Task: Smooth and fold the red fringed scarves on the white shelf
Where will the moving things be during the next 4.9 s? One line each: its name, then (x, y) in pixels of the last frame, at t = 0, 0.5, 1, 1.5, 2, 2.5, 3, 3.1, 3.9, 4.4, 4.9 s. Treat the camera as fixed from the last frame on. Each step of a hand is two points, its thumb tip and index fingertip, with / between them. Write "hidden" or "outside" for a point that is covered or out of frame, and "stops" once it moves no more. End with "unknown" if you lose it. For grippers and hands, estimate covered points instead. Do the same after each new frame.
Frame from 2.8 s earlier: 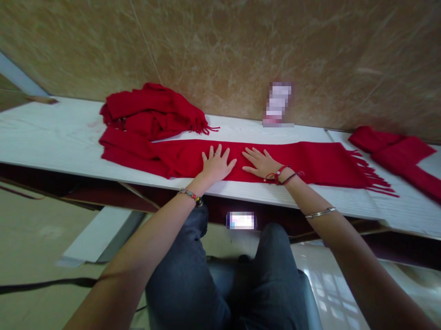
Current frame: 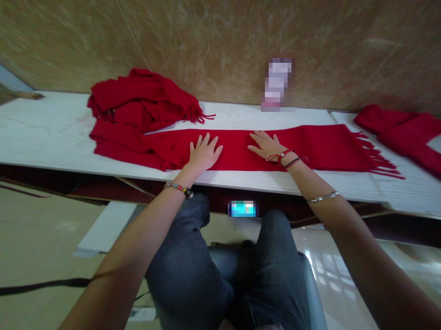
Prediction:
right hand: (247, 146)/(247, 134) (248, 147)/(248, 136) (247, 147)/(248, 136) (242, 147)/(241, 132) (254, 141)/(256, 131) (238, 162)/(233, 141) (253, 158)/(251, 142) (257, 158)/(254, 142) (238, 168)/(233, 168) (243, 172)/(232, 170) (245, 166)/(233, 162)

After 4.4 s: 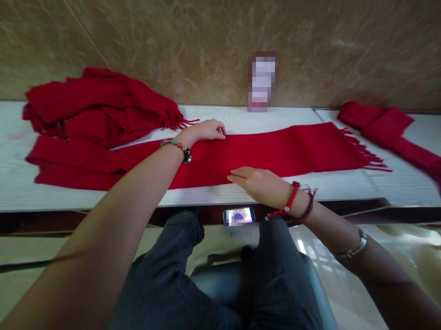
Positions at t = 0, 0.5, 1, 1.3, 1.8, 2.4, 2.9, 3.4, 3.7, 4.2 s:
red fringed scarf: (222, 159) (223, 157) (222, 157) (223, 157) (225, 156) (228, 155) (251, 134) (290, 158) (282, 159) (262, 163)
left hand: (222, 138)/(225, 137) (223, 138)/(227, 135) (224, 138)/(225, 137) (222, 138)/(225, 136) (226, 137)/(228, 137) (232, 135)/(235, 134) (268, 88)/(274, 82) (331, 116)/(334, 106) (318, 131)/(320, 124) (297, 129)/(295, 119)
right hand: (240, 183)/(227, 182) (241, 176)/(227, 173) (232, 171)/(229, 172) (232, 172)/(232, 175) (238, 174)/(236, 177) (242, 174)/(240, 178) (314, 132)/(300, 138) (377, 153)/(362, 151) (358, 162)/(346, 149) (321, 135)/(313, 126)

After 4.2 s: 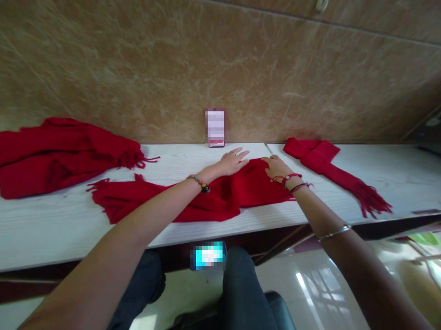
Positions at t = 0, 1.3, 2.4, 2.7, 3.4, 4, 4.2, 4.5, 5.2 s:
red fringed scarf: (222, 195) (218, 186) (208, 179) (208, 177) (204, 180) (201, 182) (204, 180) (201, 182) (225, 188)
left hand: (246, 163)/(246, 155) (171, 194)/(184, 190) (241, 212)/(245, 189) unknown
right hand: (268, 167)/(262, 159) (261, 164)/(263, 156) (267, 166)/(269, 154) (262, 176)/(259, 167) (251, 178)/(248, 168) (245, 171)/(243, 161) (248, 173)/(246, 164) (251, 172)/(250, 163) (215, 175)/(212, 165)

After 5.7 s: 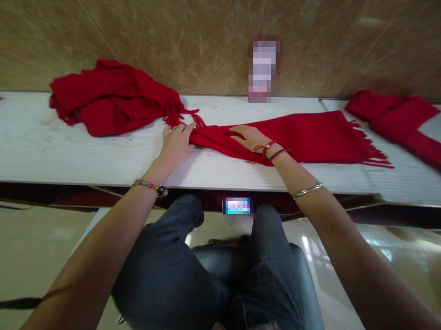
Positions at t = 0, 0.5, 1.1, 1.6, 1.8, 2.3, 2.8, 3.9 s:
left hand: (194, 142)/(196, 125) (194, 135)/(198, 120) (175, 124)/(181, 121) unknown
right hand: (231, 138)/(227, 131) (234, 138)/(228, 133) (236, 138)/(230, 135) (237, 139)/(230, 135) (238, 138)/(230, 134) (236, 137)/(230, 133) (233, 150)/(224, 135) (238, 137)/(232, 128)

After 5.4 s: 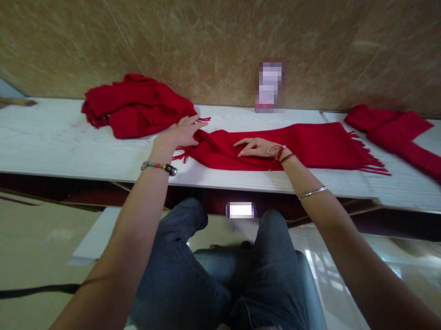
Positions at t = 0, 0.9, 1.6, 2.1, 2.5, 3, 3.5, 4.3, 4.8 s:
right hand: (239, 155)/(237, 159) (243, 147)/(237, 140) (239, 149)/(233, 143) (240, 147)/(234, 143) (241, 147)/(234, 143) (240, 148)/(235, 144) (240, 148)/(235, 145) (237, 150)/(230, 144) (234, 156)/(228, 144)

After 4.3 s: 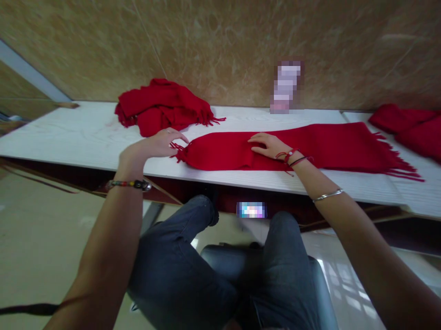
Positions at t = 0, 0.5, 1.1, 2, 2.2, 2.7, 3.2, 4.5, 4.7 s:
red fringed scarf: (293, 144) (290, 144) (287, 144) (290, 143) (291, 142) (284, 145) (287, 146) stops
left hand: (177, 150)/(186, 143) (203, 142)/(199, 143) (200, 137)/(203, 136) (201, 138)/(200, 128) (194, 130)/(197, 122) (220, 150)/(214, 138) (195, 156)/(186, 146) (177, 147)/(188, 149) (187, 166)/(197, 165)
right hand: (251, 149)/(244, 143) (248, 155)/(242, 143) (249, 157)/(243, 145) (249, 156)/(244, 145) (249, 157)/(244, 145) (243, 168)/(234, 154) (244, 155)/(236, 146) stops

